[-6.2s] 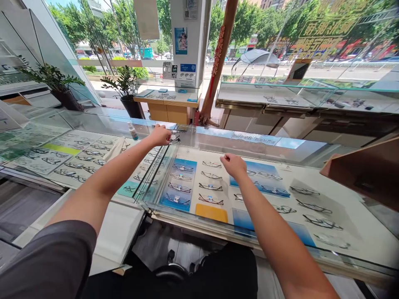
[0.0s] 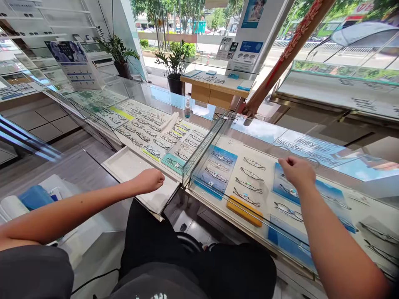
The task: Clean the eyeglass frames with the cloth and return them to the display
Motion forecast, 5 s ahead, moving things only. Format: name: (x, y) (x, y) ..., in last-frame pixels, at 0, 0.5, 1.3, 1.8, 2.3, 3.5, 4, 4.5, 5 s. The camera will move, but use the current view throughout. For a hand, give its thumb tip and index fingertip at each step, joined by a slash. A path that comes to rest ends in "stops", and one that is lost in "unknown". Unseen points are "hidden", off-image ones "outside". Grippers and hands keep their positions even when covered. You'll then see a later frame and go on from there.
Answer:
black eyeglass frames: (223, 117) (223, 117) (223, 117) (223, 117) (223, 117) (223, 117) (229, 117) (229, 114) (188, 138)
left hand: (157, 182)/(155, 182) (156, 180)/(153, 181) (156, 181)/(154, 183) (157, 182)/(154, 183) (157, 183)/(154, 186) (220, 106)/(216, 109) (222, 119)/(222, 119) (223, 114)/(223, 115) (175, 140)/(182, 143)

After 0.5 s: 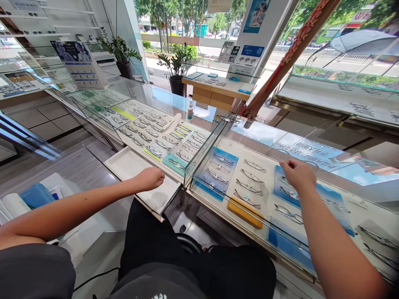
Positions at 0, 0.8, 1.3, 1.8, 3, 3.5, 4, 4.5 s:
black eyeglass frames: (224, 120) (224, 120) (224, 120) (224, 120) (224, 120) (231, 119) (231, 116) (192, 139)
left hand: (158, 180)/(155, 181) (158, 181)/(156, 183) (158, 182)/(156, 183) (158, 183)/(156, 186) (223, 109)/(219, 112) (224, 121)/(224, 121) (225, 116)/(225, 117) (180, 140)/(186, 144)

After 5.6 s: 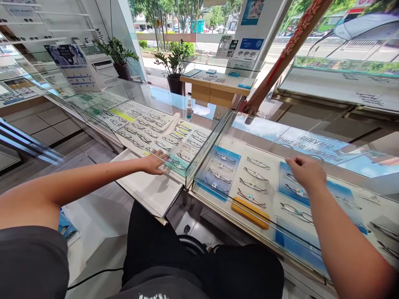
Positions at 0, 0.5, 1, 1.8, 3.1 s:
black eyeglass frames: (170, 164) (169, 146) (169, 145) (163, 149) (157, 150)
left hand: (163, 173)/(169, 163) (169, 148)/(171, 143) (167, 148)/(168, 147) (163, 148)/(162, 149) (152, 171)/(145, 172)

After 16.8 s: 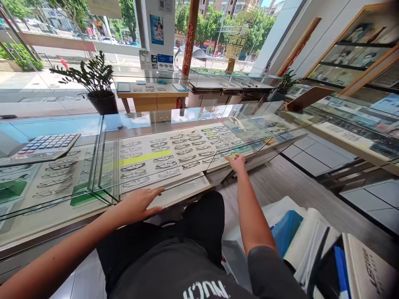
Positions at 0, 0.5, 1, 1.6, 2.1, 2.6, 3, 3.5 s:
glass display case door: (178, 184) (184, 187) (187, 188) (187, 194) (191, 191) (196, 192) (198, 188) (198, 188)
shallow white drawer: (223, 169) (223, 169) (223, 169) (228, 172) (230, 173) (235, 174) stops
left hand: (162, 208)/(165, 192) (157, 221)/(165, 202) (172, 212)/(170, 207) (173, 211)/(169, 210) (176, 219)/(182, 199) (175, 228)/(183, 208) (174, 229)/(182, 210) (175, 227)/(180, 212)
right hand: (224, 154)/(234, 155) (210, 155)/(227, 152) unknown

